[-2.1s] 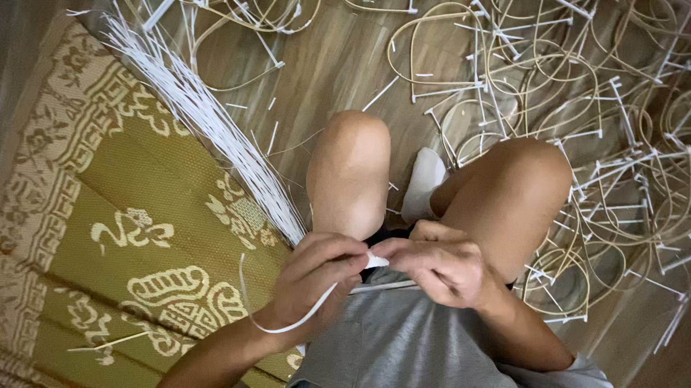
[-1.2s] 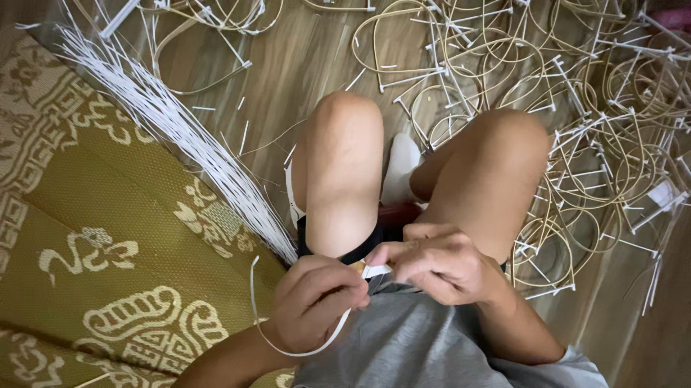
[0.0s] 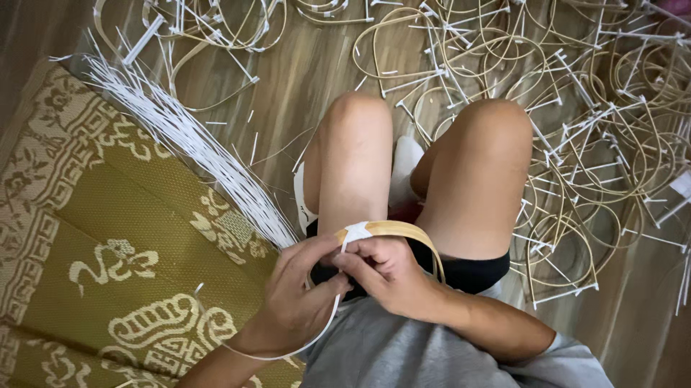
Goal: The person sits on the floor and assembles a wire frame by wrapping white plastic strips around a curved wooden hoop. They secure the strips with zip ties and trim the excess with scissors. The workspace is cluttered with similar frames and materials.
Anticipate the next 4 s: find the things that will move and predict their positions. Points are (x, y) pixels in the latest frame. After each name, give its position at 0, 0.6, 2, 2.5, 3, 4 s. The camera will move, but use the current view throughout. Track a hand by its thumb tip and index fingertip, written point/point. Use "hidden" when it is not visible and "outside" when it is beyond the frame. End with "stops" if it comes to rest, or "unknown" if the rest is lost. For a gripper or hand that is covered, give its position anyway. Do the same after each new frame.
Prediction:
curved bamboo hoop frame: (383, 228) (376, 244) (200, 199) (280, 227) (354, 262) (379, 175)
white plastic binding strip: (302, 347) (326, 340) (305, 209) (384, 260) (402, 274) (281, 313)
left hand: (347, 282)/(345, 274) (318, 255)/(326, 278) (309, 211)/(307, 187) (375, 250)/(386, 230) (377, 264)/(383, 261) (21, 283)/(27, 270)
right hand: (343, 263)/(332, 263) (345, 275)/(329, 280) (361, 232)/(351, 204) (397, 294)/(390, 288) (429, 306)/(428, 315) (424, 239)/(406, 224)

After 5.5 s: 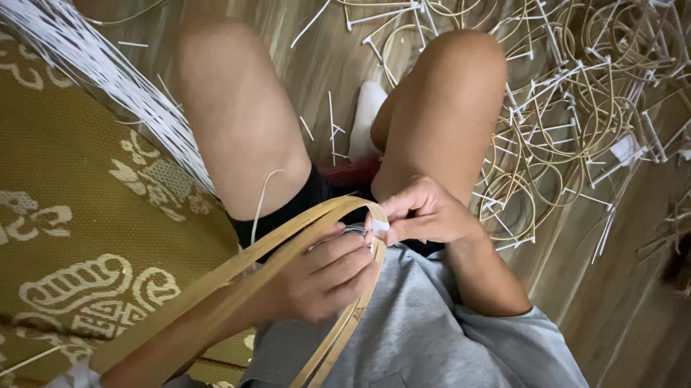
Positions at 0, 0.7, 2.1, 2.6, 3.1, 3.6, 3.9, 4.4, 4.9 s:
curved bamboo hoop frame: (329, 211) (332, 210) (326, 211) (322, 214) (319, 214) (318, 210) (318, 210) (322, 206) (313, 206)
white plastic binding strip: (257, 221) (189, 286) (284, 255) (278, 257) (280, 255) (297, 243) (277, 251) (349, 267) (362, 235)
left hand: (369, 269)/(379, 261) (102, 251)/(81, 240) (370, 274)/(381, 251) (371, 272)/(374, 247) (368, 262)/(374, 243) (366, 261)/(375, 244) (367, 263)/(375, 244) (349, 251)/(358, 227) (361, 273)/(374, 256)

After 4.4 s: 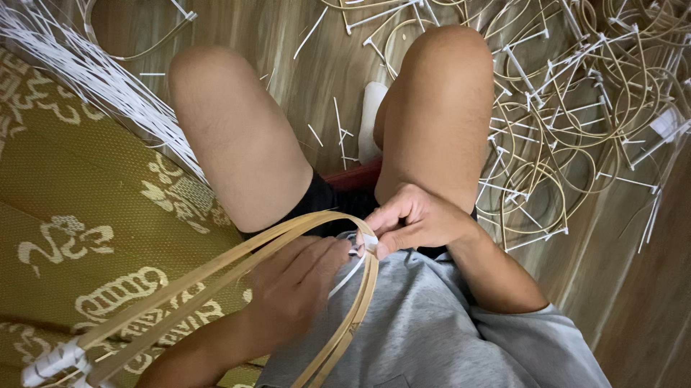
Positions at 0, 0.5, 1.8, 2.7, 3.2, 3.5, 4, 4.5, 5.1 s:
curved bamboo hoop frame: (318, 218) (311, 218) (311, 217) (309, 210) (305, 210) stops
white plastic binding strip: (345, 279) (359, 245) (231, 293) (302, 309) (358, 270) (271, 279) (273, 277) (270, 277) (268, 273)
left hand: (343, 264)/(347, 242) (357, 285)/(368, 268) outside (196, 261)/(197, 253) (346, 296)/(340, 292) (369, 286)/(370, 269) (370, 289)/(376, 265) (369, 270)/(363, 266) (371, 264)/(364, 256)
right hand: (380, 253)/(357, 240) (379, 253)/(357, 239) (388, 251)/(369, 241) (388, 247)/(372, 238) (380, 248)/(364, 238) (379, 250)/(359, 239) (379, 251)/(358, 238) stops

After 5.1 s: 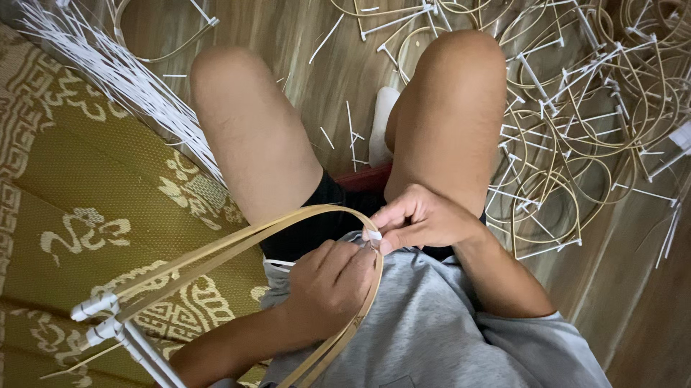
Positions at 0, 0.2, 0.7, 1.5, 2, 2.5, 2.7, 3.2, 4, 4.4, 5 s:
white plastic binding strip: (279, 263) (277, 264) (280, 258) (277, 258) (287, 263) (286, 267) (367, 245) (286, 258) (275, 261) stops
left hand: (378, 258)/(372, 249) (375, 264)/(373, 247) (374, 262)/(370, 263) (369, 259)/(365, 259) (368, 259)/(366, 255) (369, 264)/(367, 264) (368, 266)/(368, 256) (374, 276)/(378, 258) (371, 267)/(367, 255) (371, 264)/(367, 257) (367, 262)/(361, 261)

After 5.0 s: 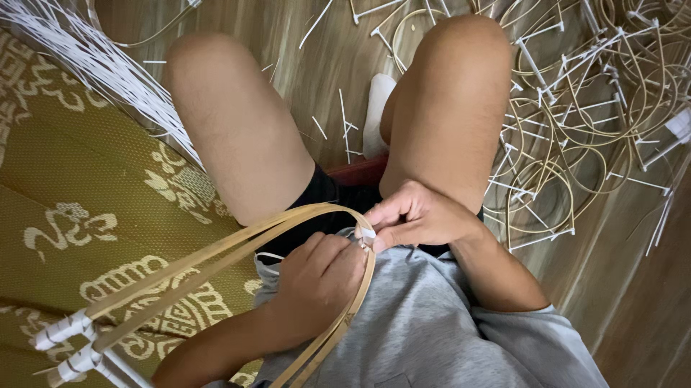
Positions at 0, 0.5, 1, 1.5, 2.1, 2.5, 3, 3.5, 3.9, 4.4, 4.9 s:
curved bamboo hoop frame: (309, 211) (307, 210) (305, 212) (309, 214) (315, 204) (315, 201) (314, 198) (312, 209) stops
white plastic binding strip: (269, 255) (268, 256) (355, 251) (339, 250) (208, 254) (200, 262) (226, 256) (290, 281) (270, 266) (273, 261) (270, 257)
left hand: (364, 257)/(359, 257) (363, 254)/(360, 254) (332, 259)/(319, 221) (316, 255)/(314, 244) outside outside outside (181, 258)/(194, 239) (367, 266)/(360, 265) (363, 270)/(363, 249) (366, 262)/(365, 247)
right hand: (377, 246)/(355, 232) (374, 245)/(354, 229) (376, 246)/(357, 233) (378, 248)/(362, 239) (384, 233)/(368, 225) (384, 232)/(366, 222) (385, 232)/(367, 222) (383, 241)/(370, 230) (385, 246)/(368, 232) (381, 247)/(362, 233) (381, 246)/(361, 231)

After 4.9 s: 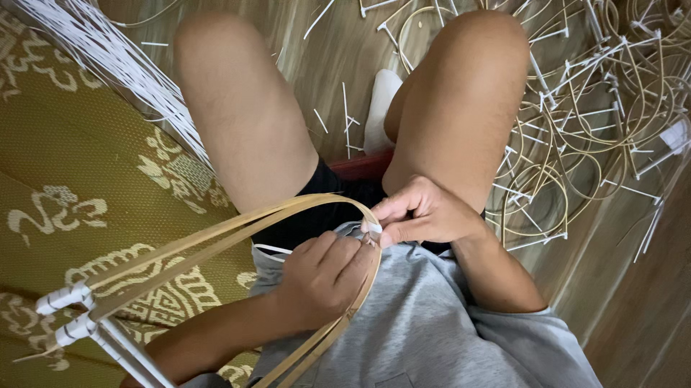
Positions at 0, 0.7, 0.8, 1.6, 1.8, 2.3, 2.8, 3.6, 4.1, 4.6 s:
curved bamboo hoop frame: (313, 200) (317, 210) (317, 211) (319, 211) (318, 208) (317, 209) (318, 208) (323, 230) (328, 233) (326, 223)
white plastic binding strip: (270, 249) (274, 253) (277, 251) (354, 229) (271, 252) (269, 253) (350, 253) (350, 249) (351, 252) (340, 263)
left hand: (369, 259)/(371, 245) (370, 257)/(365, 244) (370, 257)/(365, 245) (361, 248)/(353, 253) (365, 242)/(356, 251) (363, 245)/(364, 242) (364, 257)/(353, 241) (371, 273)/(373, 267) (373, 272)/(375, 257) (336, 268)/(339, 250)
right hand: (382, 243)/(363, 226) (381, 245)/(362, 229) (381, 245)/(363, 231) (379, 242)/(363, 228) (379, 241)/(362, 225) (380, 242)/(363, 226) (380, 244)/(362, 227) (380, 249)/(362, 233) (381, 252)/(363, 237) (379, 252)/(363, 242)

